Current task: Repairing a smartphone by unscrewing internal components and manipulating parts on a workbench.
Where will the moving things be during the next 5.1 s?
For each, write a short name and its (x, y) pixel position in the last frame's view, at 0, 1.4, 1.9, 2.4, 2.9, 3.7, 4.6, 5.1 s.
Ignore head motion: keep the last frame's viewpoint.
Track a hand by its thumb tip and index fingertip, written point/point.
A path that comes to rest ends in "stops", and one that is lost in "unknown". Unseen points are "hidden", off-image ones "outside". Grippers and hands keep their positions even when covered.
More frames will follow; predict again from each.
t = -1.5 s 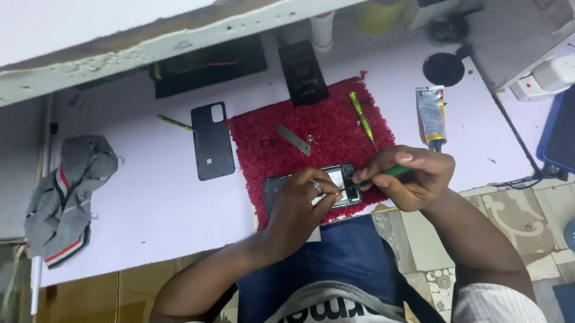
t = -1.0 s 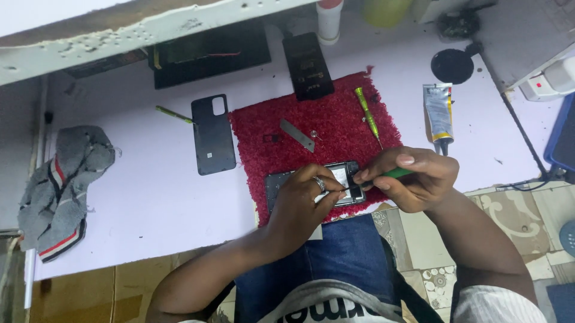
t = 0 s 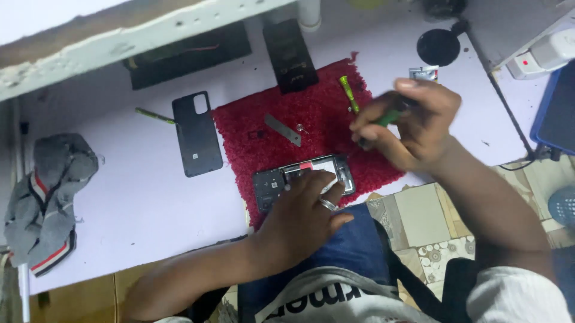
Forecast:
green-handled screwdriver: (386, 118) (368, 123) (357, 148) (363, 129) (333, 132) (336, 118) (337, 114) (341, 126)
left hand: (350, 218)/(341, 188) (333, 214)/(341, 179) (332, 215)/(339, 179) (333, 214)/(341, 180) (332, 216)/(335, 179) stops
right hand: (364, 128)/(397, 85) (362, 128)/(388, 109) (339, 159)/(354, 129) (355, 141)/(364, 100) (317, 154)/(311, 120) (334, 143)/(322, 107) (331, 135)/(329, 105) (341, 145)/(328, 126)

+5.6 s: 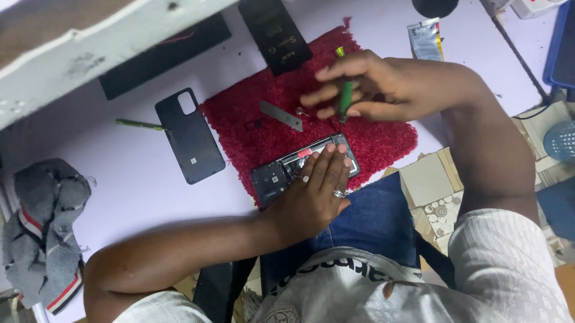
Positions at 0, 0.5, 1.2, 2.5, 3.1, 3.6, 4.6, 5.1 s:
green-handled screwdriver: (345, 98) (344, 97) (340, 80) (333, 60) (347, 59) (346, 67) (348, 76) (348, 74)
left hand: (349, 199)/(350, 161) (349, 200)/(349, 161) (350, 202)/(351, 161) (355, 201)/(342, 183) (318, 147)/(315, 135) (309, 142)/(315, 140) stops
right hand: (357, 113)/(321, 78) (348, 122)/(322, 85) (340, 119)/(317, 57) (320, 85)/(321, 21) (331, 89)/(340, 15) (332, 100)/(341, 27) (331, 108)/(347, 34) (330, 108)/(344, 30)

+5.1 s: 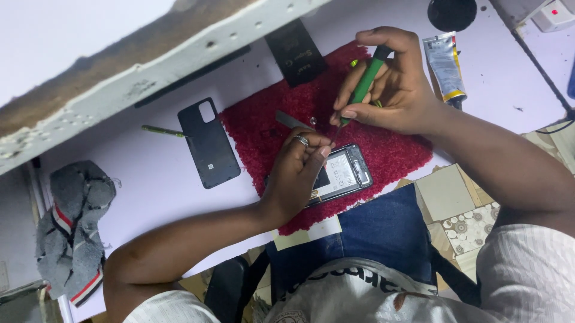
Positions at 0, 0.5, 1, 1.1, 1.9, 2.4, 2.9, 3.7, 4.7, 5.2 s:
green-handled screwdriver: (364, 83) (362, 84) (384, 74) (392, 86) (393, 116) (395, 124) (394, 153) (372, 144) (384, 134) (390, 133)
opened smartphone with exposed battery: (320, 177) (320, 177) (317, 189) (315, 183) stops
left hand: (322, 149)/(329, 147) (335, 162)/(332, 143) (359, 217)/(369, 198) (359, 211)/(367, 183) (353, 212)/(362, 181) (356, 212)/(362, 180) (355, 212)/(360, 185) (352, 213)/(364, 183) stops
right hand: (346, 116)/(361, 43) (345, 116)/(356, 48) (363, 93)/(410, 13) (369, 96)/(430, 30) (365, 123)/(421, 88) (367, 132)/(424, 100) (364, 154)/(375, 150) (342, 164)/(362, 136) (368, 142)/(380, 105) (361, 148)/(396, 102)

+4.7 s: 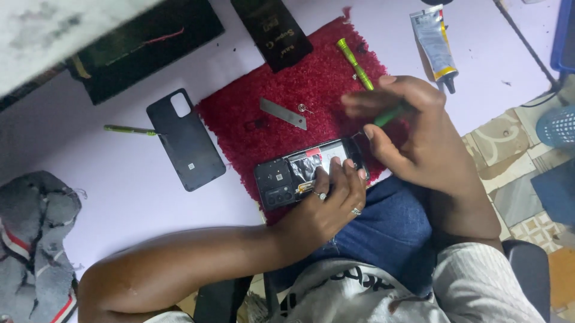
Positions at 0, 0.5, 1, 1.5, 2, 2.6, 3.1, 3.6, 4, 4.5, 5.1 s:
green-handled screwdriver: (386, 118) (389, 117) (390, 116) (378, 109) (394, 103) (403, 98) (409, 106) (407, 105) (411, 104) (408, 104) (432, 104)
left hand: (352, 200)/(362, 171) (353, 203)/(362, 171) (352, 206)/(361, 172) (354, 202)/(362, 172) (351, 181)/(354, 161) (331, 144)/(330, 145) (328, 141)/(326, 142) (327, 141)/(326, 141) (328, 142)/(327, 141) (327, 141)/(327, 141) (363, 187)/(352, 139)
right hand: (368, 127)/(383, 86) (358, 134)/(394, 83) (372, 129)/(387, 84) (352, 113)/(389, 83) (368, 101)/(413, 73) (373, 98)/(417, 66) (378, 111)/(426, 76) (376, 106)/(424, 76) (380, 105)/(429, 74) (377, 106)/(423, 72) (408, 104)/(472, 67)

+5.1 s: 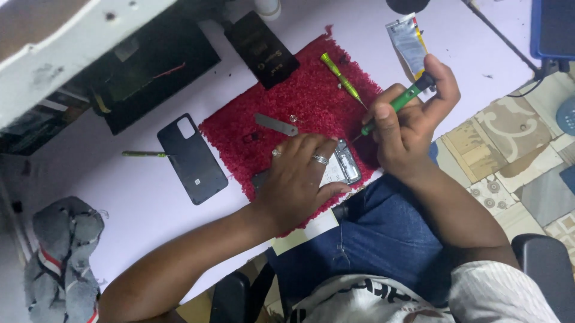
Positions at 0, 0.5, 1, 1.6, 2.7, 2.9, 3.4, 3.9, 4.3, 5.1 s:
green-handled screwdriver: (399, 102) (378, 118) (384, 124) (379, 118) (377, 126) (378, 126) (383, 122) stops
left hand: (353, 187)/(335, 143) (350, 187)/(331, 145) (341, 183)/(331, 158) (331, 169)/(329, 164) (330, 167)/(325, 164) (331, 168)/(323, 166) (323, 163)/(325, 159) (322, 163)/(330, 161) (323, 165)/(328, 164) (324, 165)/(327, 166)
right hand: (379, 105)/(426, 65) (361, 121)/(387, 92) (370, 127)/(399, 94) (369, 126)/(394, 79) (364, 131)/(400, 98) (364, 132)/(399, 99) (375, 121)/(399, 93) (375, 120)/(400, 91) (373, 122)/(397, 91) (371, 117)/(396, 85)

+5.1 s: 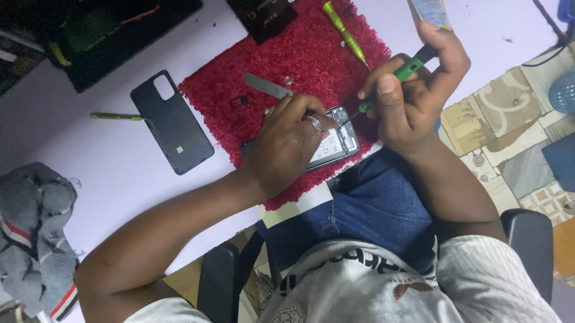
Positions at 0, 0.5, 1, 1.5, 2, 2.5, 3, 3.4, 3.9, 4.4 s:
green-handled screwdriver: (401, 76) (394, 93) (396, 96) (398, 96) (407, 94) (377, 109) (366, 105) (365, 109) (364, 111) (363, 117)
left hand: (324, 131)/(328, 132) (332, 136)/(329, 126) (330, 133)/(325, 131) (329, 132)/(325, 131) (329, 130)/(325, 130) (329, 131)/(326, 131) (328, 134)/(331, 123) (355, 175)/(330, 140) (341, 167)/(331, 137) (336, 166)/(333, 137)
right hand: (386, 75)/(423, 35) (381, 97)/(424, 58) (385, 101)/(430, 67) (383, 99)/(427, 71) (402, 95)/(439, 62) (370, 121)/(395, 87) (362, 117)/(369, 83) (353, 120)/(370, 81) (355, 140)/(368, 89) (359, 128)/(367, 94)

